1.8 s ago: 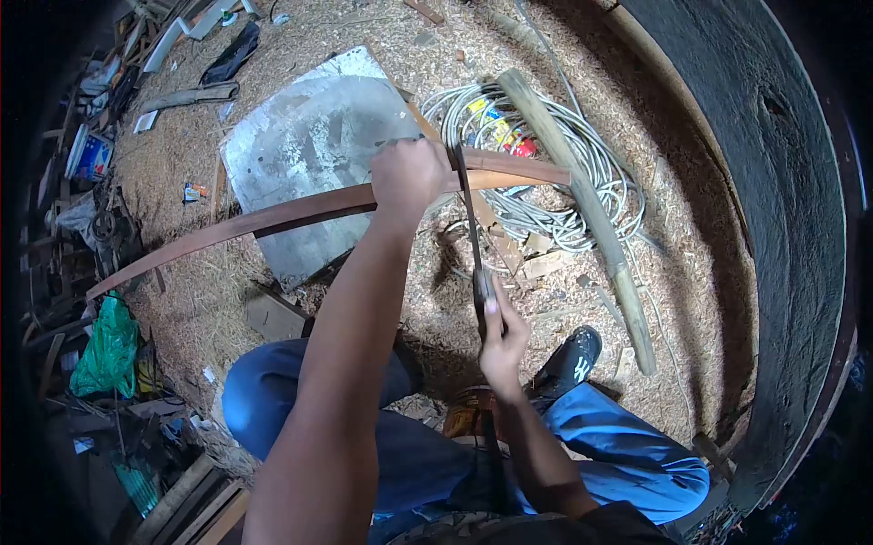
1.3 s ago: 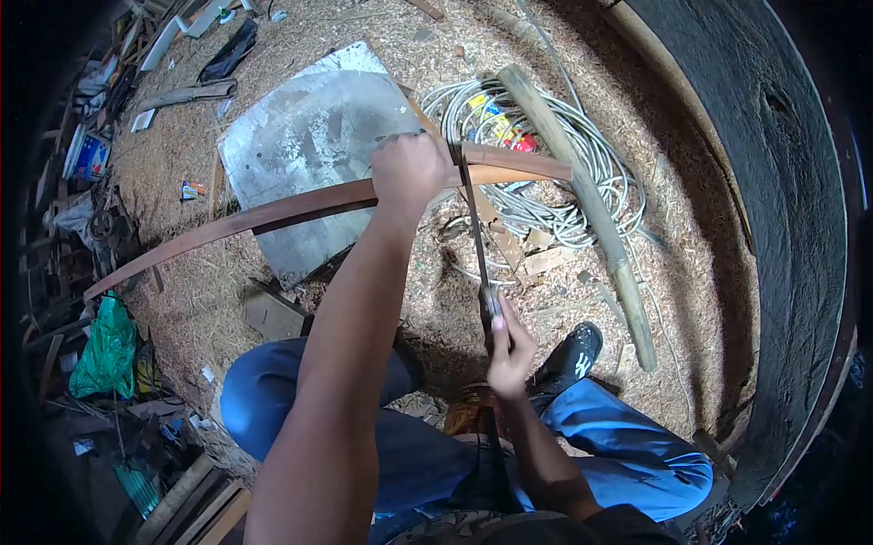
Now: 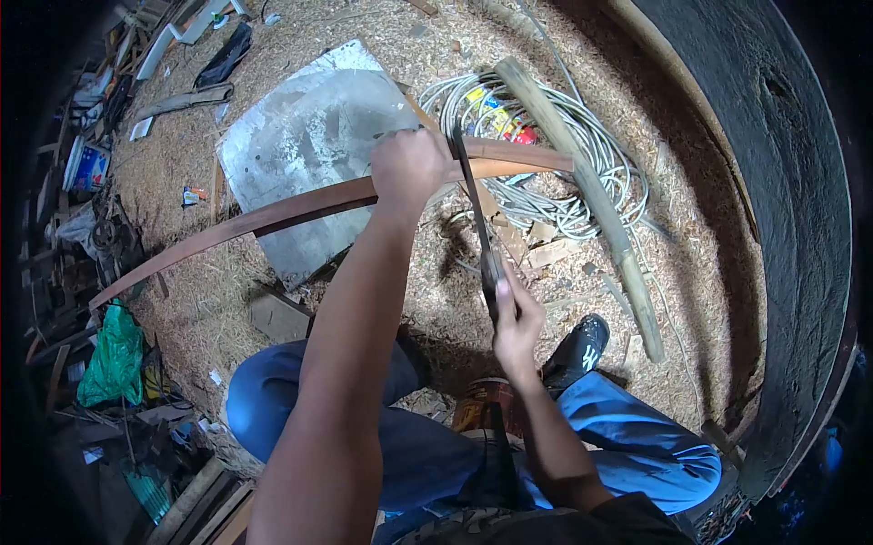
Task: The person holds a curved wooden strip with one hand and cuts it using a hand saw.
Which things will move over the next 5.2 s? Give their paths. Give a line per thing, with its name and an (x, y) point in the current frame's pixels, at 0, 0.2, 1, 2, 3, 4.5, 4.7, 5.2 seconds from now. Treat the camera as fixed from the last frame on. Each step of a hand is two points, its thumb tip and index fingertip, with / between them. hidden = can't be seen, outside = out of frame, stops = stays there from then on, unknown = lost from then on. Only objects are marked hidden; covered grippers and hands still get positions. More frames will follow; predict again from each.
hand saw: (477, 218) (476, 230) (482, 242) (482, 238) (476, 213) (471, 192) (479, 237) (479, 236)
right hand: (502, 280)/(504, 257) (501, 290)/(503, 267) (504, 303)/(506, 278) (505, 304)/(506, 280) (500, 274)/(501, 249) (494, 251)/(498, 226) (498, 302)/(503, 276) (500, 304)/(504, 280)

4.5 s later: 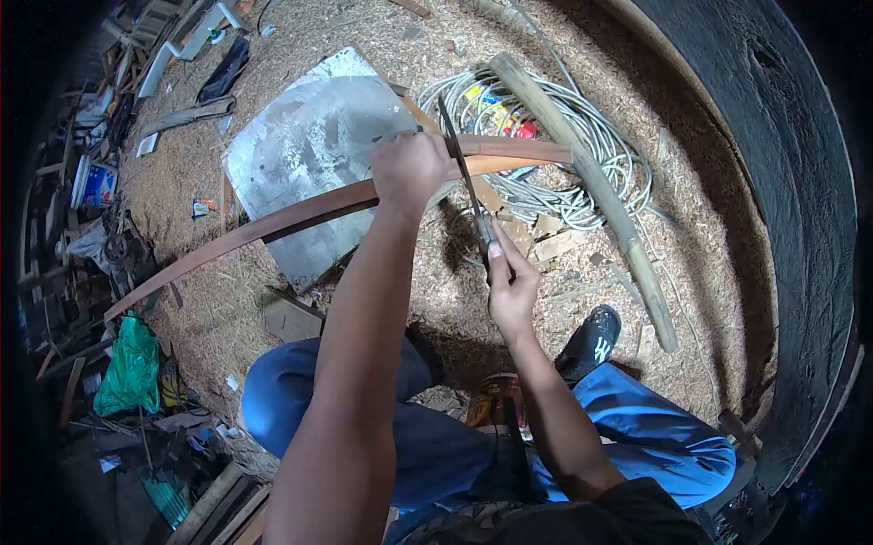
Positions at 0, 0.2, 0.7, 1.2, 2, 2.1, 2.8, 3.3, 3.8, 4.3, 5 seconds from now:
hand saw: (469, 188) (480, 232) (481, 231) (476, 220) (480, 234) (481, 230) (470, 191) (474, 206) (477, 220) (480, 234) (468, 185)
right hand: (495, 245)/(498, 220) (502, 296)/(506, 270) (504, 297)/(507, 273) (500, 284)/(502, 258) (504, 303)/(506, 277) (504, 293)/(507, 267) (495, 253)/(496, 231) (511, 271)/(501, 243) (520, 291)/(500, 258) (523, 309)/(510, 273) (508, 246)/(498, 221)

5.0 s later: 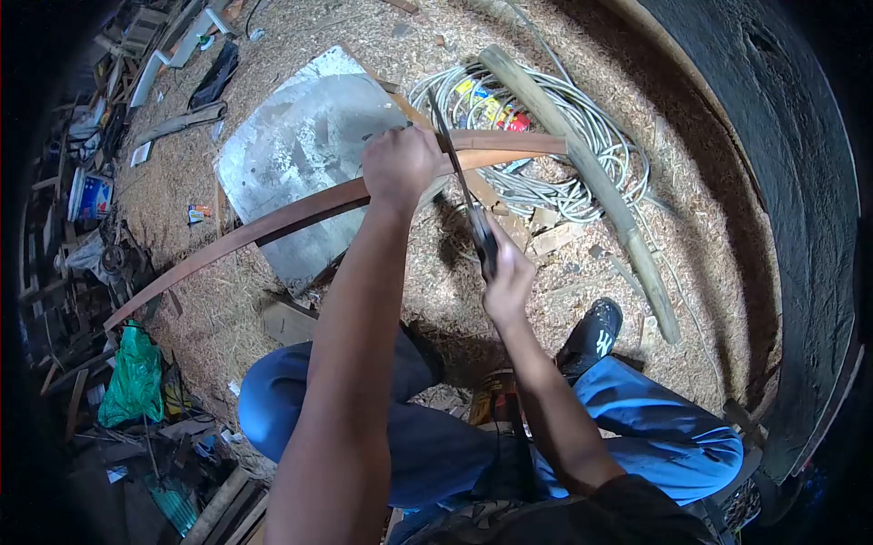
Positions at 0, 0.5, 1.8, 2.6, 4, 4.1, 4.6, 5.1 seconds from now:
hand saw: (461, 180) (460, 183) (463, 185) (473, 228) (477, 222) (472, 207) (466, 199) (460, 172)
right hand: (503, 241)/(493, 216) (499, 255)/(492, 227) (515, 246)/(510, 211) (518, 302)/(517, 266) (511, 282)/(515, 255) (500, 268)/(507, 245) (486, 263)/(493, 234) (482, 231)/(484, 206)

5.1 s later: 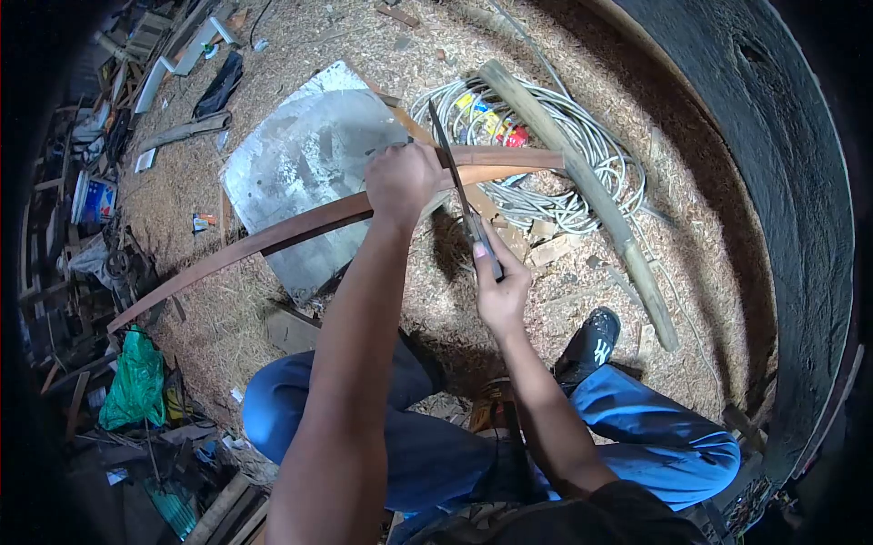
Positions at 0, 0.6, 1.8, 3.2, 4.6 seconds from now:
hand saw: (460, 188) (476, 243) (460, 191) (466, 211) (470, 202)
right hand: (481, 245)/(483, 221) (499, 305)/(502, 279) (484, 254)/(487, 231) (488, 270)/(491, 244) (505, 257)/(503, 234)

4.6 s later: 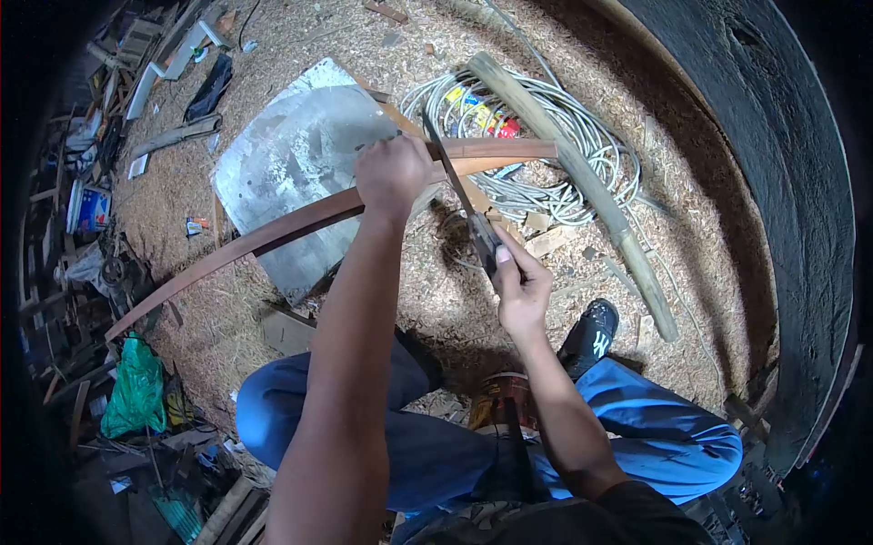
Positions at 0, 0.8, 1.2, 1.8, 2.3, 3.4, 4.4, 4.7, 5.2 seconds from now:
hand saw: (461, 195) (468, 206) (473, 222) (467, 236) (469, 234) (448, 174) (467, 231) (454, 185) (455, 187)
right hand: (498, 249)/(496, 226) (492, 278)/(496, 252) (498, 289)/(504, 263) (499, 304)/(501, 283) (499, 300)/(503, 274) (479, 239)/(482, 218) (495, 291)/(495, 270) (483, 242)/(484, 223) (485, 243)/(486, 224)

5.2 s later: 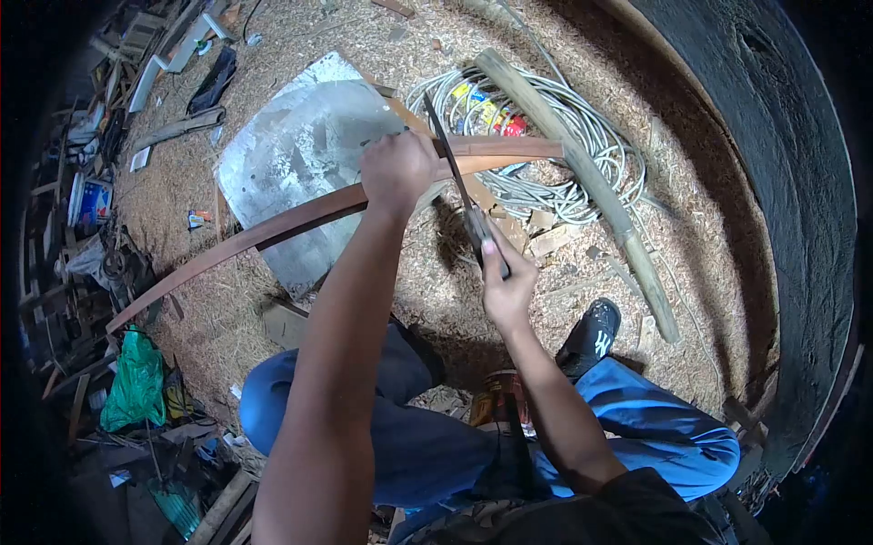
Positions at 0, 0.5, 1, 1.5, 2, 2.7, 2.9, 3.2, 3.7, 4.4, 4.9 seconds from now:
hand saw: (461, 184) (469, 210) (473, 225) (465, 205) (470, 229) (463, 191) (474, 233) (459, 179) (466, 203) (472, 226) (465, 198)
right hand: (491, 242)/(491, 222) (496, 268)/(498, 244) (498, 284)/(500, 261) (491, 271)/(493, 248) (492, 295)/(496, 272) (492, 253)/(495, 230) (499, 291)/(502, 266) (485, 238)/(489, 216) (492, 260)/(495, 236) (495, 278)/(498, 255) (492, 261)/(495, 239)

